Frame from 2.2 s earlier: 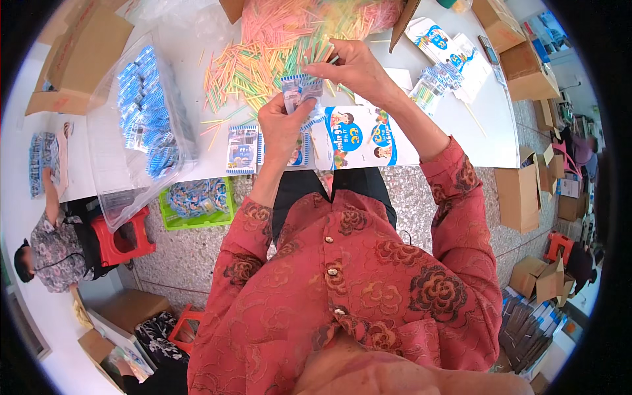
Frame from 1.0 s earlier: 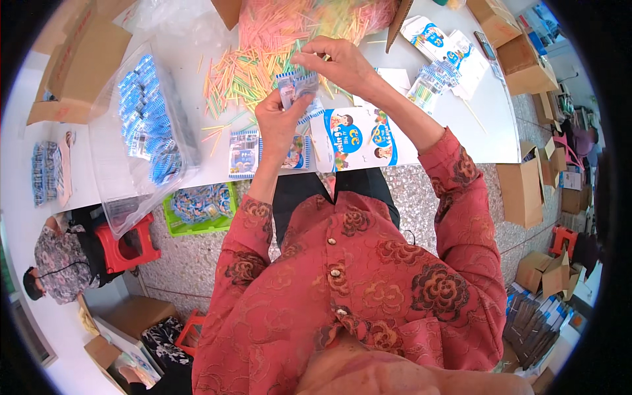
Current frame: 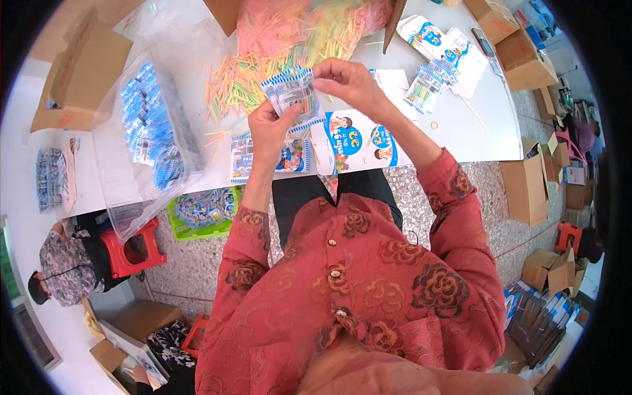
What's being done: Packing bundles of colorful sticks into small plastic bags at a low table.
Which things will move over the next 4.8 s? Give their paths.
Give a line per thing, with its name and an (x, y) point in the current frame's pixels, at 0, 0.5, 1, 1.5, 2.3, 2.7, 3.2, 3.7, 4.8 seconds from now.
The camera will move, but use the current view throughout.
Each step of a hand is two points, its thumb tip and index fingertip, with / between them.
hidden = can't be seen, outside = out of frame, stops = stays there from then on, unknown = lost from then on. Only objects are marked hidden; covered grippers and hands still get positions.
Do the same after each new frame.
small blue-striped plastic bag: (294, 93) (347, 91) (419, 95) stops
small blue-striped plastic bag: (279, 99) (290, 108) (315, 120) (328, 132) (281, 160) (252, 171) (254, 171) (251, 174) (274, 147)
bundle of colorful sticks: (295, 96) (349, 94) (419, 97) hidden hidden hidden hidden hidden hidden
left hand: (297, 106)/(296, 96) (285, 109)/(288, 103) (308, 121)/(309, 119) (327, 134)/(321, 136) (282, 165)/(274, 172) (251, 172)/(247, 179) (252, 171)/(249, 174) (251, 173)/(247, 173) (274, 151)/(267, 156)
right hand: (316, 81)/(309, 73) (364, 88)/(364, 85) (433, 88)/(436, 84) (369, 116)/(363, 87) (310, 131)/(302, 120) (302, 112)/(280, 111) (267, 110)/(258, 110) (262, 114)/(260, 114) (287, 72)/(290, 75)

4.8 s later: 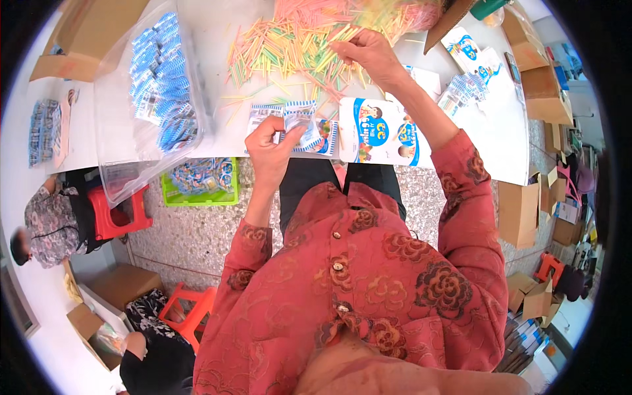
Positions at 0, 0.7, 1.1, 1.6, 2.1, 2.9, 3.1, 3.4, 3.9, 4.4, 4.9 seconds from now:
small blue-striped plastic bag: (300, 123) (319, 114) (322, 122) (319, 119) (319, 108) (326, 84) (326, 84) (330, 87) (336, 88) (330, 86) (367, 88)
bundle of colorful sticks: (343, 47) (368, 81) (356, 121) (354, 114) (343, 86) (331, 70) (328, 82) (333, 89) (338, 91) (331, 93) (364, 97)
left hand: (299, 127)/(291, 132) (312, 119)/(304, 121) (319, 119)/(314, 120) (324, 120)/(316, 124) (323, 110)/(314, 108) (321, 85)/(319, 77) (312, 76)/(316, 77) (307, 76)/(317, 81) (307, 76)/(321, 78) (300, 74)/(312, 74) (316, 89)/(318, 80)
right hand: (331, 49)/(331, 52) (339, 86)/(335, 78) (350, 119)/(344, 114) (356, 110)/(353, 101) (340, 90)/(334, 85) (327, 48)/(315, 48) (325, 54)/(308, 54) (340, 39)/(312, 39) (342, 54)/(316, 47) (348, 64)/(334, 54) (368, 88)/(364, 85)

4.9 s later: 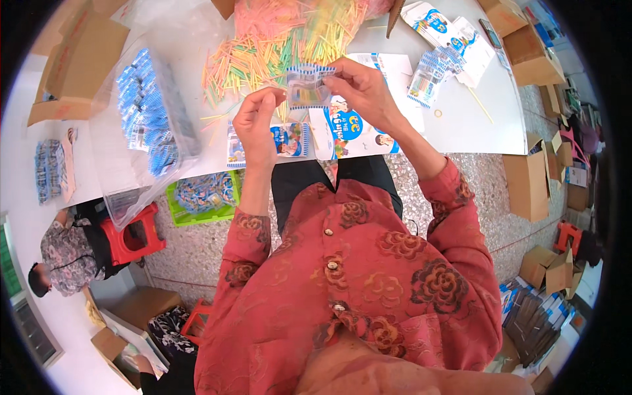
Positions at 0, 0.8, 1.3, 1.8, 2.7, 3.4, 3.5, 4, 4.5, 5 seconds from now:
small blue-striped plastic bag: (309, 86) (439, 98) (438, 86) (412, 87) (396, 88) stops
small blue-striped plastic bag: (236, 144) (236, 144) (236, 144) (236, 144) (245, 141) (258, 136) (275, 137) (296, 147) (305, 148) (295, 138)
bundle of colorful sticks: (308, 95) (424, 100) (429, 88) (414, 89) (406, 93) stops
left hand: (276, 97)/(277, 88) (316, 151)/(316, 144) (302, 155)/(301, 149) (241, 158)/(218, 146) (245, 148)/(226, 146) (249, 144)/(247, 143) (268, 145)/(266, 144) (290, 155)/(283, 154) (300, 160)/(294, 160) (297, 156)/(292, 158)
right hand: (326, 85)/(323, 83) (407, 103)/(405, 96) (421, 88)/(432, 84) (414, 101)/(424, 89) (387, 113)/(384, 107) (334, 111)/(328, 97) (295, 128)/(290, 114) (297, 144)/(299, 136) (306, 139)/(302, 130) (302, 141)/(292, 123)

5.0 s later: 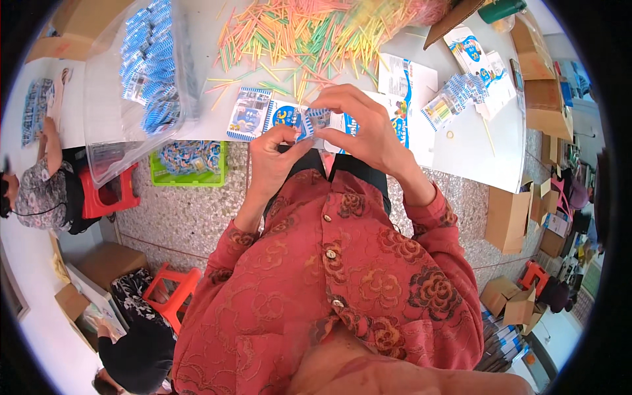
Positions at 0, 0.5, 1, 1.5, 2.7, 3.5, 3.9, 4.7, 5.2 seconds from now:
small blue-striped plastic bag: (313, 124) (311, 129) (311, 135) (311, 144) (274, 134) stops
left hand: (307, 143)/(301, 143) (308, 145)/(297, 147) (309, 144)/(299, 146) (310, 151)/(304, 148) (276, 144)/(265, 150) stops
right hand: (322, 131)/(317, 109) (330, 140)/(323, 118) (326, 152)/(321, 137) (324, 157)/(320, 147) (305, 77)/(303, 71) (271, 85)/(271, 84) (296, 77)/(287, 68) (292, 78)/(287, 75) (292, 82)/(284, 75)

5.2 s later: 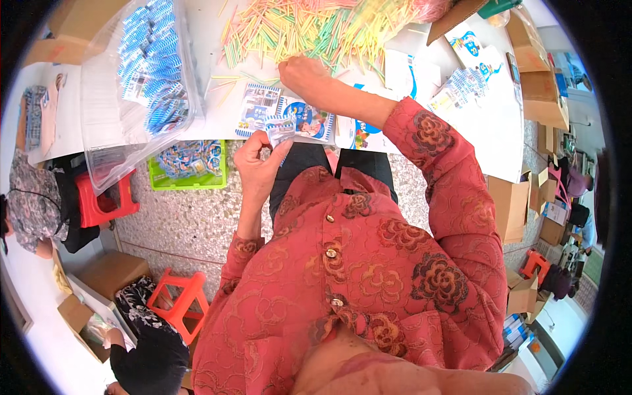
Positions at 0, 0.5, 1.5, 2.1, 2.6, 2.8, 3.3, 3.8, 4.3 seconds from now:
small blue-striped plastic bag: (280, 129) (281, 129) (297, 105) (312, 98) (317, 75) (316, 72) (321, 86) (321, 87) (297, 80)
bundle of colorful sticks: (279, 67) (285, 64) (348, 48) (343, 67) (322, 67) (319, 68) (325, 80) (323, 82) (298, 77)
left hand: (285, 143)/(276, 148) (287, 142)/(278, 147) (298, 118)/(286, 121) (309, 110)/(300, 108) (317, 94)/(310, 91) (316, 91)/(309, 89) (315, 93)/(307, 92) (316, 100)/(308, 96) (298, 96)/(292, 93)
right hand: (298, 79)/(290, 72) (302, 78)/(293, 71) (333, 51)/(328, 40) (329, 79)/(324, 72) (330, 53)/(317, 56) (347, 35)/(326, 45) (345, 33)/(348, 58) (331, 39)/(309, 44) (322, 63)/(308, 50)

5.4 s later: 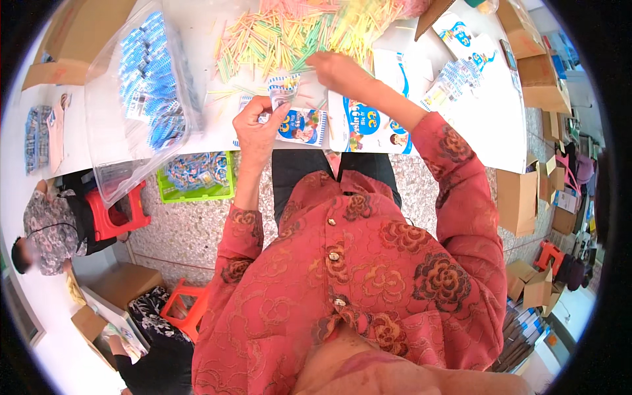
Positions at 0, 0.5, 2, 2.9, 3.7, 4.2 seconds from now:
small blue-striped plastic bag: (282, 91) (303, 92) (307, 96) (336, 95) (434, 99) (431, 97)
bundle of colorful sticks: (283, 88) (303, 91) hidden (339, 100) (433, 101) (430, 98)
few green and pink sticks: (307, 63) (321, 54) hidden hidden hidden hidden
left hand: (286, 107)/(279, 106) (298, 107)/(292, 103) (307, 102)/(304, 102) (304, 93)/(305, 88) (266, 111)/(263, 105) (249, 126)/(229, 113)
right hand: (319, 71)/(313, 67) (322, 46)/(312, 41) (299, 78)/(282, 63) (347, 91)/(347, 92) (434, 91)/(439, 89) (449, 89)/(471, 81)

